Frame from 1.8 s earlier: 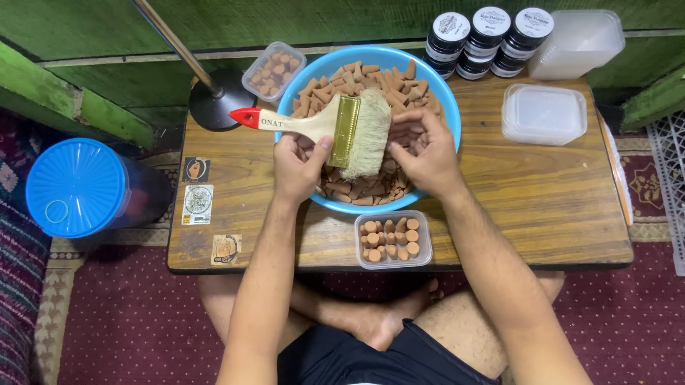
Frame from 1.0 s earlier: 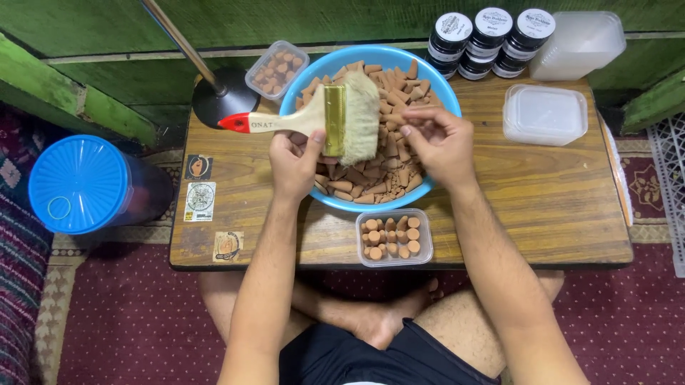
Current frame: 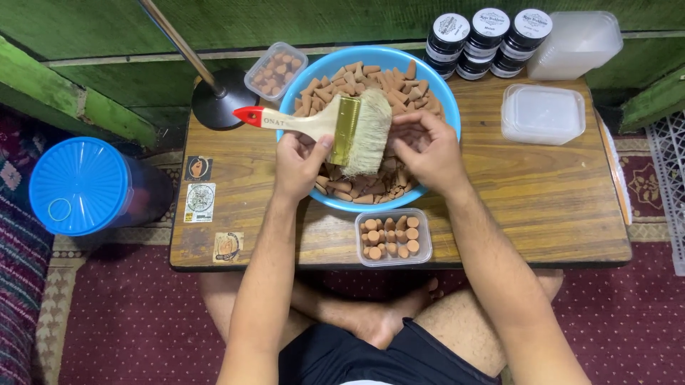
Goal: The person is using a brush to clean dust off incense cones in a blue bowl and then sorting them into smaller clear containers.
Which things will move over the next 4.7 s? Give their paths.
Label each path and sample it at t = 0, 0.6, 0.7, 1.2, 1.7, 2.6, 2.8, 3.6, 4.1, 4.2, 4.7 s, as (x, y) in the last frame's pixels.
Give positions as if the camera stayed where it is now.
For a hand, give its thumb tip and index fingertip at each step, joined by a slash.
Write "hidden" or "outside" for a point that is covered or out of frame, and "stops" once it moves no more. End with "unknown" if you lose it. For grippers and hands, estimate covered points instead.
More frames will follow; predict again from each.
brown incense cone: (390, 128) (390, 128) (397, 117) (399, 116) (398, 119) (390, 123) (392, 123) (399, 120) (393, 124) (393, 126) (398, 119)
left hand: (333, 136)/(322, 134) (325, 132)/(317, 131) (319, 129)/(312, 129) (320, 130)/(314, 128) (327, 132)/(317, 130) (323, 129)/(313, 132) (335, 134)/(324, 140) (325, 132)/(317, 134) (320, 131)/(311, 136) (324, 129)/(316, 134) (326, 130)/(318, 134)
right hand: (393, 141)/(394, 119) (393, 136)/(403, 109) (405, 126)/(411, 103) (403, 123)/(408, 106) (406, 125)/(410, 110) (402, 127)/(412, 102) (391, 143)/(399, 112) (405, 124)/(416, 103) (402, 130)/(405, 117) (400, 131)/(404, 117) (406, 127)/(411, 109)

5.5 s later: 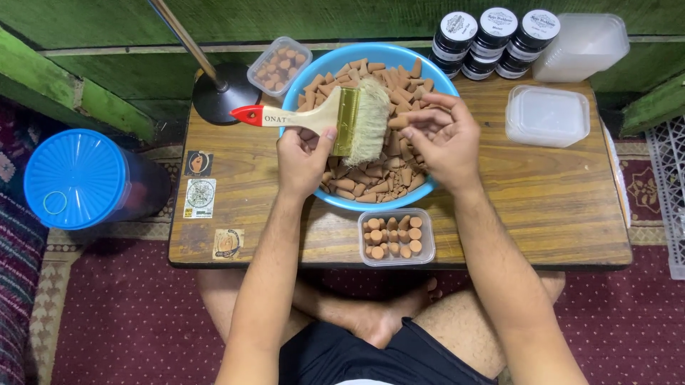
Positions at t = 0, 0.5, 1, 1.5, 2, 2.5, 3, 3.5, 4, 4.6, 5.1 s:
right hand: (407, 128)/(426, 92) (403, 128)/(421, 100) (406, 130)/(421, 97) (405, 129)/(422, 92) (409, 130)/(424, 90) (410, 128)/(419, 101) (409, 128)/(416, 101) (417, 124)/(421, 103) (412, 128)/(415, 108) (398, 141)/(405, 109) (403, 140)/(412, 104)

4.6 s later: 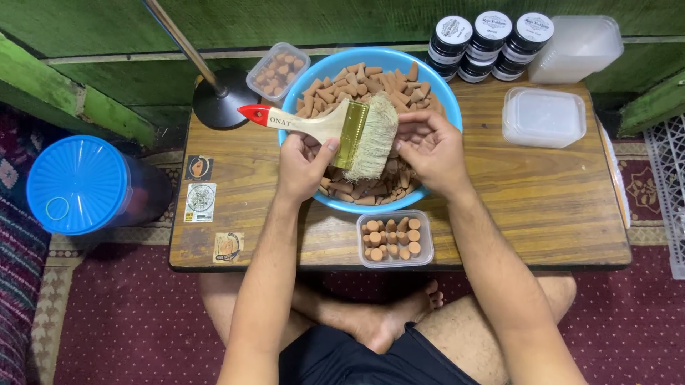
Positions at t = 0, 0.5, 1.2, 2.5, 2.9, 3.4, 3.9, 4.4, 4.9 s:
brown incense cone: hidden hidden (411, 117) (399, 126) (398, 125) (395, 128) (399, 129) hidden hidden
left hand: (342, 136)/(330, 141) (338, 136)/(327, 140) (327, 128)/(320, 138) (327, 134)/(318, 129) (327, 132)/(317, 132) (329, 133)/(321, 139) (342, 134)/(328, 144) (338, 133)/(326, 139) (333, 138)/(324, 133)
right hand: (394, 143)/(401, 112) (399, 142)/(407, 107) (424, 121)/(429, 105) (400, 135)/(407, 122) (399, 134)/(406, 116) (399, 134)/(422, 102) (398, 141)/(419, 119) (394, 144)/(412, 125) (394, 146)/(408, 130)

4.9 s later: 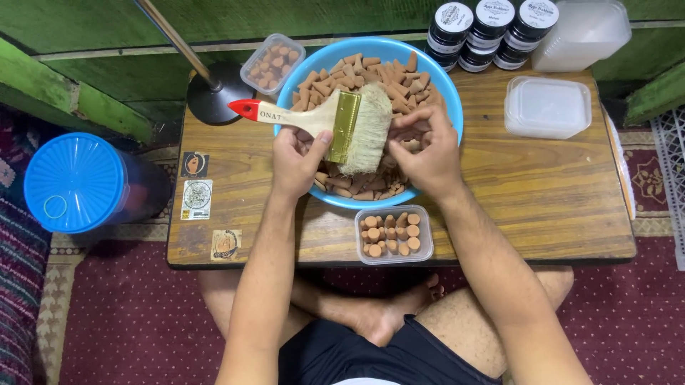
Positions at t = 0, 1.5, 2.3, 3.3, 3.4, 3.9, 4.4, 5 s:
right hand: (393, 138)/(407, 122) (388, 143)/(397, 115) (400, 128)/(401, 116) (392, 133)/(397, 113) (388, 143)/(395, 115) (386, 145)/(393, 114) (387, 141)/(391, 112) (394, 132)/(402, 105)

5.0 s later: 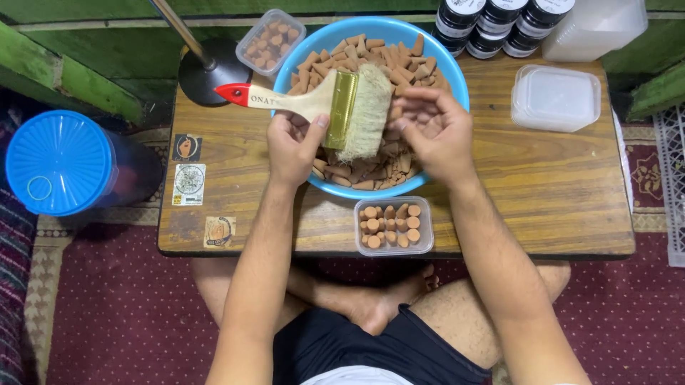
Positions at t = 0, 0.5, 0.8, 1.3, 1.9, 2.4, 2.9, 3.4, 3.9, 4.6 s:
brown incense cone: (395, 112) (396, 106) (391, 112) (398, 104) (395, 107) (393, 110) (392, 114) (406, 99) (403, 103) (381, 136)
left hand: (326, 115)/(316, 113) (324, 107)/(315, 113) (327, 109)/(318, 113) (322, 106)/(312, 116) (320, 115)/(310, 114) (322, 114)/(311, 114) (327, 112)/(317, 119) (335, 111)/(325, 123) (331, 108)/(322, 115) (316, 103)/(308, 104)
right hand: (397, 117)/(406, 89) (399, 114)/(401, 95) (390, 122)/(399, 96) (408, 112)/(414, 95) (397, 114)/(402, 96) (387, 127)/(391, 107) (391, 116)/(399, 102) (407, 107)/(413, 92) (405, 111)/(408, 96) (389, 141)/(386, 126)

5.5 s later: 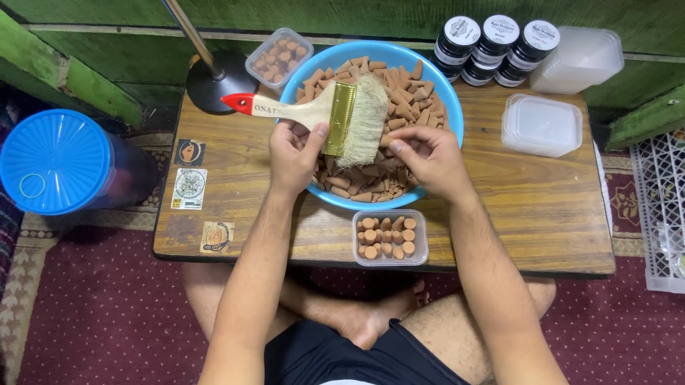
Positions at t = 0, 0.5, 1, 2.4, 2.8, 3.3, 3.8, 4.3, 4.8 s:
wide paintbrush with red-tipped handle: (319, 114) (314, 113) (301, 112) (320, 119) (321, 118) (321, 119) (320, 119) (323, 121) (317, 118)
brown incense cone: (386, 141) (389, 152) (391, 151) (393, 128) (393, 130) (390, 131) (392, 128) (396, 132) (398, 123)
left hand: (325, 122)/(317, 121) (319, 123)/(313, 124) (309, 118)/(299, 117) (327, 124)/(319, 128) (327, 127)/(319, 126) (329, 128)/(320, 127) (329, 124)/(319, 132) (332, 125)/(320, 131) (324, 124)/(316, 128)
right hand: (394, 142)/(390, 133) (392, 147)/(384, 152) (391, 152)/(391, 148) (398, 135)/(422, 114) (394, 137)/(423, 118) (389, 140)/(405, 115) (395, 135)/(407, 112) (399, 138)/(421, 106) (407, 131)/(423, 104)

